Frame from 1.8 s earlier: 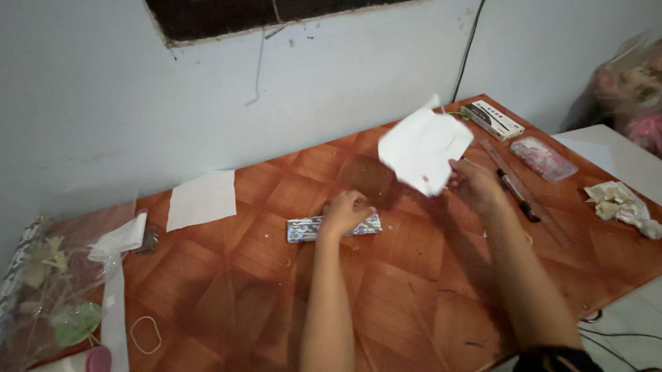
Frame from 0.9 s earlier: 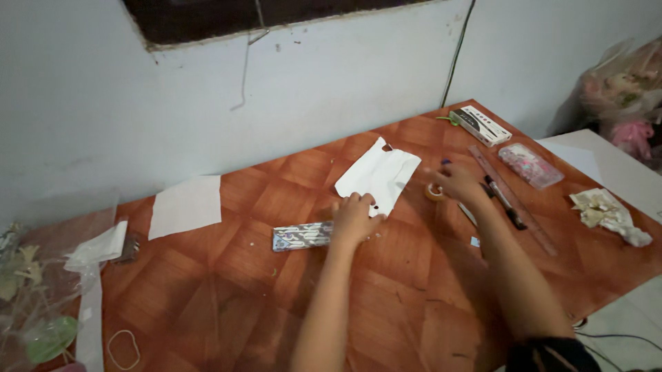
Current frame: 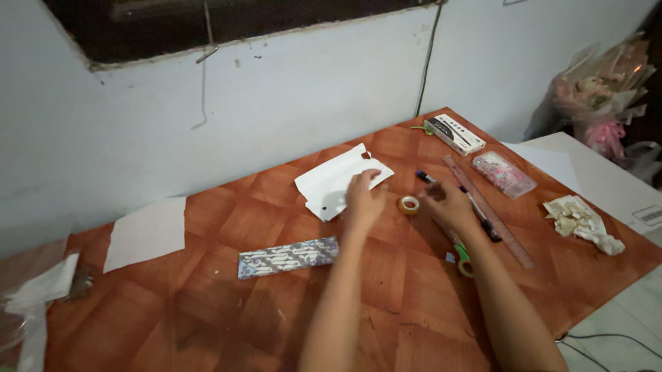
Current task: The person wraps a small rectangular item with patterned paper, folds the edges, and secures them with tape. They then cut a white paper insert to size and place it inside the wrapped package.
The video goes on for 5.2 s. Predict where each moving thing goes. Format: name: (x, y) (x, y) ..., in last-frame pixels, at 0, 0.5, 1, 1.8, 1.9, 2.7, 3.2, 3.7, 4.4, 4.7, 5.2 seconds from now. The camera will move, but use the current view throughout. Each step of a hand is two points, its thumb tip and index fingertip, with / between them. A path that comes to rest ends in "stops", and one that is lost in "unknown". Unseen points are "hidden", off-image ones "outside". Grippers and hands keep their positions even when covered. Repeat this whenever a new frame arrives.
small yellowish tape roll: (409, 205) (410, 198) (408, 196) (411, 180) (410, 180) (408, 179) (407, 180) (404, 193) (412, 192) (413, 194) (418, 193)
left hand: (386, 184)/(378, 170) (396, 193)/(393, 190) (388, 194)/(386, 192) (386, 196)/(397, 202) (385, 196)/(396, 201) (387, 201)/(394, 200) (385, 200)/(390, 198) (376, 197)/(378, 200) (384, 207)/(384, 207) stops
right hand: (420, 196)/(429, 190) (405, 212)/(415, 179) (408, 208)/(410, 188) (410, 190)/(419, 169) (409, 190)/(418, 169) (406, 191)/(415, 170) (406, 190)/(413, 167) (403, 206)/(408, 183) (419, 195)/(415, 186) (423, 196)/(417, 187) (431, 196)/(425, 188)

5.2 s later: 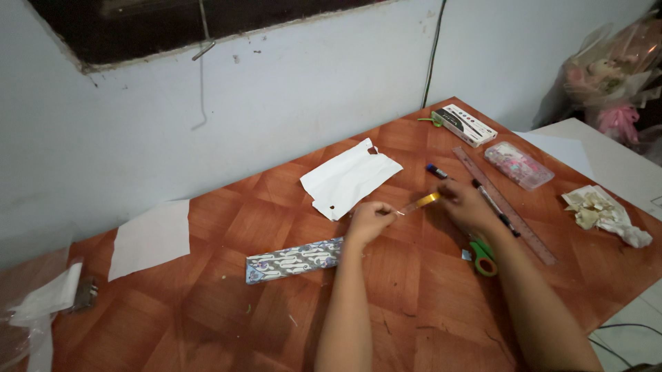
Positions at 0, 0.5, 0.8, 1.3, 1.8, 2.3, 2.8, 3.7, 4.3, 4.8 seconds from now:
small yellowish tape roll: (429, 198) (427, 207) (421, 221) stops
green-handled scissors: (478, 248) (478, 248) (478, 248) (478, 248) (483, 258) (484, 267) (439, 260) (423, 251) (427, 252) (438, 267)
right hand: (442, 200)/(436, 191) (443, 205)/(428, 201) (453, 211)/(452, 208) (483, 265)/(503, 261) (501, 268)/(497, 252) (507, 283)/(506, 271) (449, 262)/(439, 277) (427, 252)/(428, 278) (431, 259)/(434, 279) (448, 289)/(458, 278)

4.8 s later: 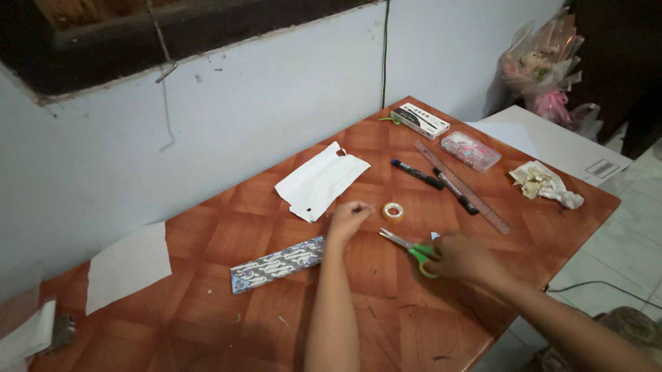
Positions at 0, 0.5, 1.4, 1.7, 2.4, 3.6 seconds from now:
box wrapped in patterned paper: (280, 265) (280, 265) (280, 265) (280, 265) (280, 264) (309, 204)
strip of clear tape: (370, 212) (380, 193) (356, 220) (355, 233) hidden hidden
left hand: (370, 209)/(371, 211) (379, 193)/(369, 189) (350, 218)/(337, 221) (349, 234)/(320, 222) (323, 261)/(306, 232) (340, 199)/(297, 198)
right hand: (426, 267)/(434, 256) (402, 227)/(405, 223) (368, 212)/(362, 217) (370, 217)/(362, 219) (342, 195)/(337, 198) (318, 187)/(322, 175)

